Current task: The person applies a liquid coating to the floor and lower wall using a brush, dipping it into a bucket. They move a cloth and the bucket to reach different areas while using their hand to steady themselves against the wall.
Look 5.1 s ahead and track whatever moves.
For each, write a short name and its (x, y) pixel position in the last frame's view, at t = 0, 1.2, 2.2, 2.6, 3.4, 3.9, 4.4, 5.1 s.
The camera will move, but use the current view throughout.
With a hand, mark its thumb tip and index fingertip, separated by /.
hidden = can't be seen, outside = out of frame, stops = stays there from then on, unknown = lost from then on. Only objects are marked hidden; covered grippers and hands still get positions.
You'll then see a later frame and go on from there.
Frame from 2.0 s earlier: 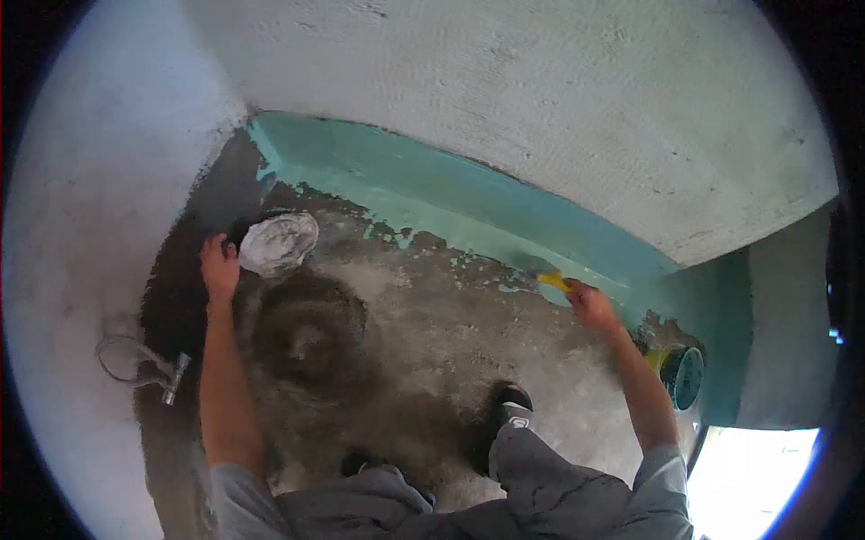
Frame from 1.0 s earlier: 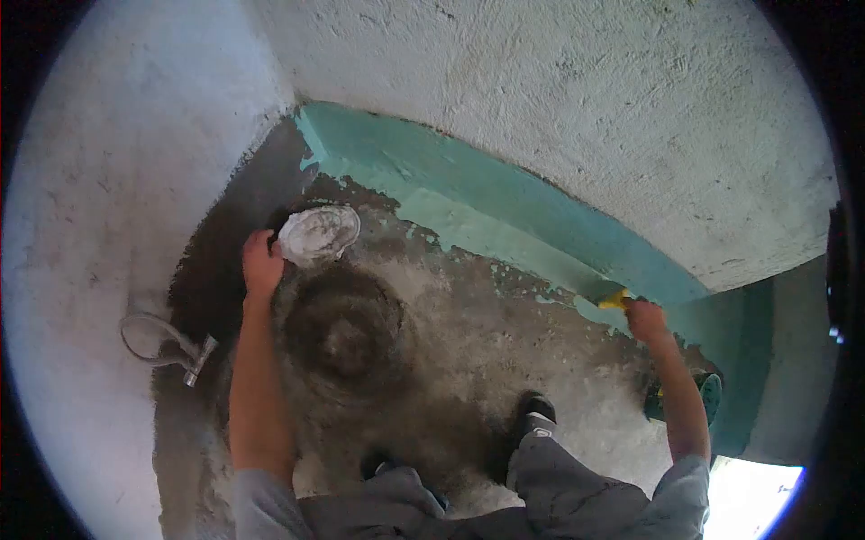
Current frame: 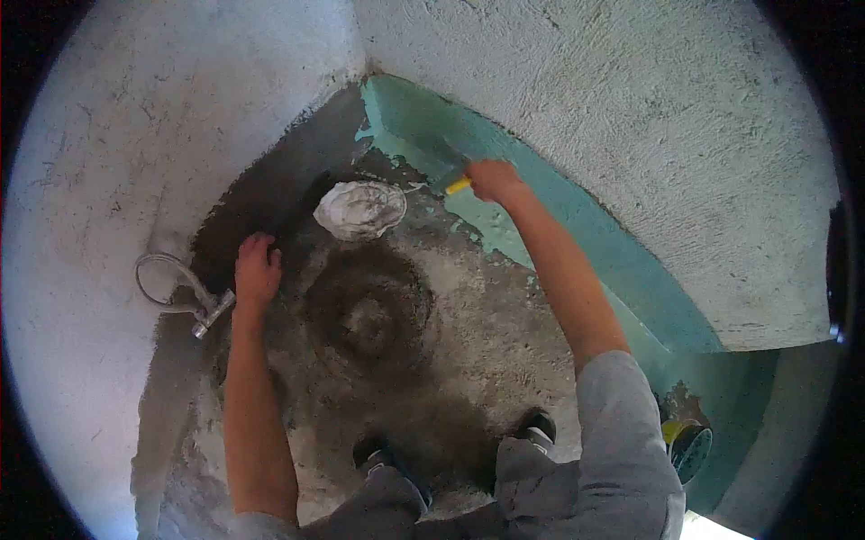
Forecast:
yellow-handled paint brush: (453, 184) (632, 315) (605, 322) (440, 180) (403, 158) (532, 244) (559, 275) (581, 311)
stained white cloth: (359, 211) (359, 211) (359, 211) (359, 211) (359, 211) (366, 208) (328, 169) (274, 305)
left hand: (275, 251)/(270, 238) (297, 210)/(296, 198) (297, 233)/(295, 220) (251, 299)/(248, 284) (279, 275)/(276, 260) (332, 209)/(322, 199) (303, 157)/(303, 140) (235, 282)/(247, 267)
right hand: (486, 191)/(478, 183) (654, 326)/(647, 319) (608, 301)/(609, 301) (458, 166)/(455, 160) (424, 166)/(421, 160) (559, 265)/(553, 250) (591, 302)/(586, 286) (601, 336)/(604, 317)

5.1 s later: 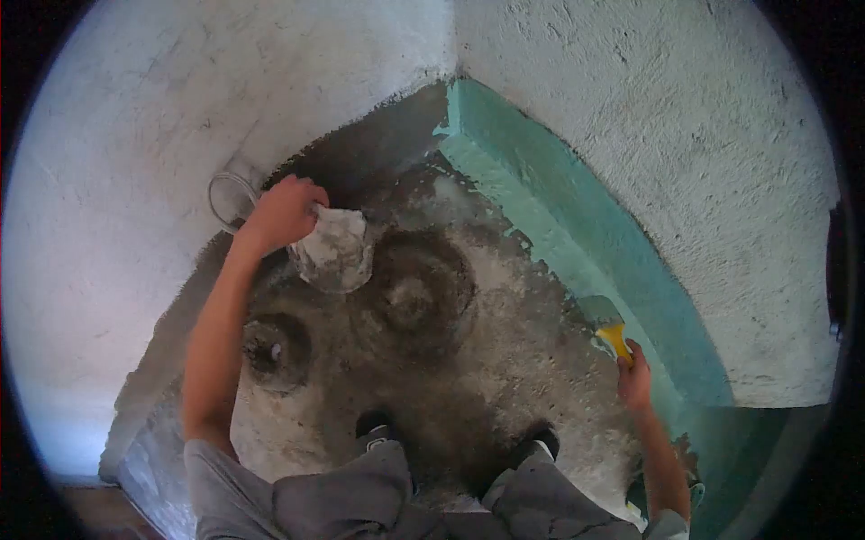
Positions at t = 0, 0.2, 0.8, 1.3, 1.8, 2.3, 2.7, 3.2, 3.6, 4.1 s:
yellow-handled paint brush: (610, 329) (618, 350) (613, 350) (602, 353) stops
stained white cloth: (333, 250) (334, 265) (333, 286) (336, 283) (336, 279) (358, 293) (401, 285) stops
left hand: (306, 214)/(321, 206) (307, 231)/(322, 226) (302, 249)/(317, 249) (303, 247)/(318, 247) (301, 241)/(317, 241) (327, 251)/(344, 244) (361, 224)/(376, 203) (439, 353)/(455, 335) (438, 352)/(451, 333) (431, 357)/(448, 342)
right hand: (623, 357)/(630, 339) (622, 380)/(632, 363) (610, 383)/(621, 368) (596, 385)/(611, 369) stops

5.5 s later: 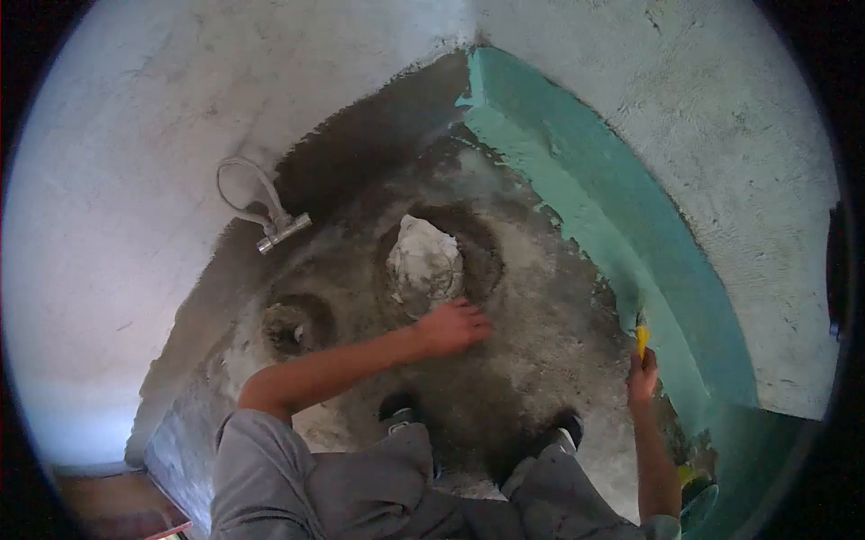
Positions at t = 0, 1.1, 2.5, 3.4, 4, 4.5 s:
yellow-handled paint brush: (641, 328) (663, 316) (686, 516) (720, 431) (469, 67) (484, 73)
left hand: (466, 341)/(486, 330) (399, 194)/(414, 173) (288, 113)/(265, 100) (198, 106)/(158, 143) (172, 105)/(138, 142) (133, 158)/(102, 190)
right hand: (636, 354)/(638, 351) (657, 344)/(660, 340) (673, 535)/(680, 532) (697, 455)/(708, 448) (482, 94)/(486, 99) (481, 93)/(488, 95)

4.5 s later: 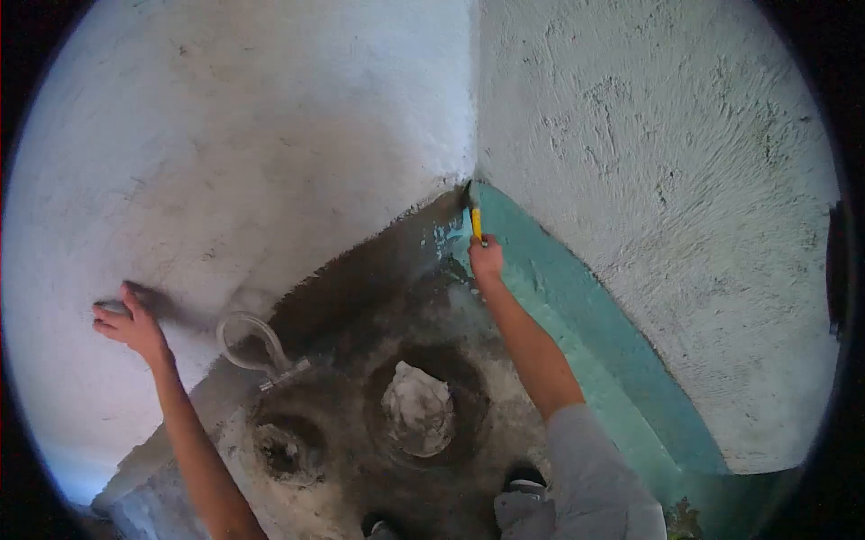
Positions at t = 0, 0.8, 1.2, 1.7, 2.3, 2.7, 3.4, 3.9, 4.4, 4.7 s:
yellow-handled paint brush: (476, 213) (455, 229) (460, 225) (478, 225) (392, 288) (480, 220) (474, 223) (399, 287) (433, 259) (422, 276)
left hand: (131, 284)/(98, 305) (154, 297)/(109, 310) (154, 293)/(109, 309) unknown
right hand: (472, 236)/(478, 235) (461, 254)/(462, 251) (462, 252)/(467, 249) (481, 249)/(483, 247) (416, 304)/(418, 297) (478, 245)/(483, 242) (476, 249)/(479, 248) (421, 302)/(423, 293) (442, 279)/(445, 275) (440, 294)/(441, 287)

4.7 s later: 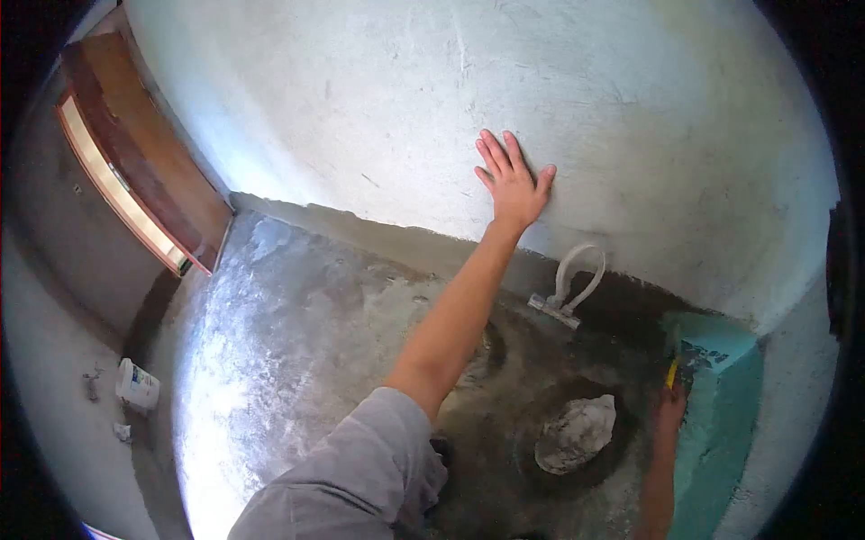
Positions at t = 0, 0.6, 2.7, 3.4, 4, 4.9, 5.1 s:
yellow-handled paint brush: (673, 364) outside hidden (707, 376) (713, 386) stops
left hand: (552, 170)/(504, 134) (647, 129)/(612, 92) (596, 132)/(552, 96) (590, 147)/(554, 105) (594, 148)/(558, 108) (583, 148)/(554, 114) (594, 149)/(561, 114)

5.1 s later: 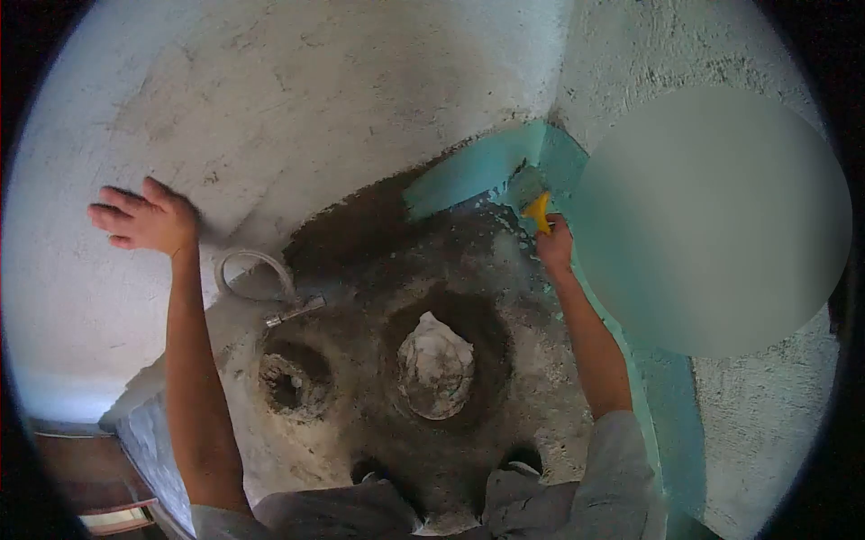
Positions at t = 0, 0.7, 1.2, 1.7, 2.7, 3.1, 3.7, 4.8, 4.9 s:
yellow-handled paint brush: (537, 204) (533, 197) (431, 249) (525, 199) (498, 206) (448, 237) (520, 210) (489, 204) (505, 192)
right hand: (541, 231)/(549, 215) (532, 231)/(540, 214) (445, 270)/(446, 259) (520, 215)/(522, 209) (498, 227)/(507, 212) (463, 256)/(463, 242) (536, 223)/(530, 217) (493, 229)/(498, 214) (502, 221)/(509, 205)

